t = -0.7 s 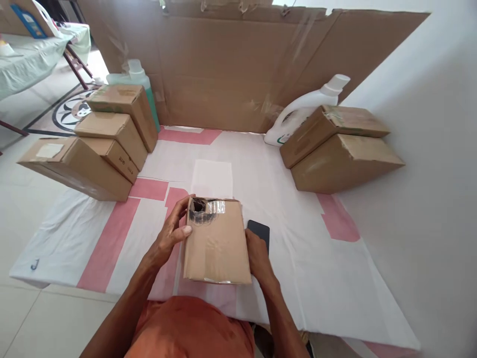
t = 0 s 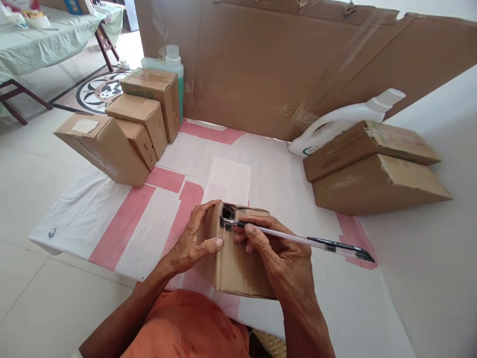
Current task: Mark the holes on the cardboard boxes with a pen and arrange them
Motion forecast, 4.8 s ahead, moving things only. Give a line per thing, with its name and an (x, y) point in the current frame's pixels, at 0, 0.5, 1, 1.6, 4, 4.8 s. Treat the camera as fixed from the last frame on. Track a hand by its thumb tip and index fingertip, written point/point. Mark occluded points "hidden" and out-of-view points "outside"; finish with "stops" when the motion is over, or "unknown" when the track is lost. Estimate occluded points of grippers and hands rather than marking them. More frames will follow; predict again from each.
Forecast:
small cardboard box with a hole: (238, 257) (239, 257) (244, 252) (217, 243) (231, 243) (236, 244)
black and white pen: (302, 240) (302, 240) (329, 217) (250, 207) hidden hidden
left hand: (223, 240)/(219, 203) (223, 240)/(219, 203) (221, 239)/(218, 203) (209, 228)/(209, 200) (217, 233)/(218, 202) (196, 218)/(205, 203)
right hand: (245, 223)/(240, 220) (243, 224)/(238, 225) (278, 197)/(271, 202) (241, 228)/(243, 221) unknown

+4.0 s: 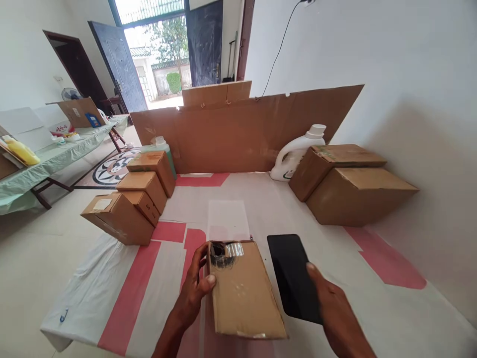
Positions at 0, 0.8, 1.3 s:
small cardboard box with a hole: (243, 289) (252, 292) (231, 260)
black smartphone: hidden (291, 295) (276, 298)
left hand: (213, 274)/(213, 244) (197, 264)/(206, 248) (190, 280)/(191, 249)

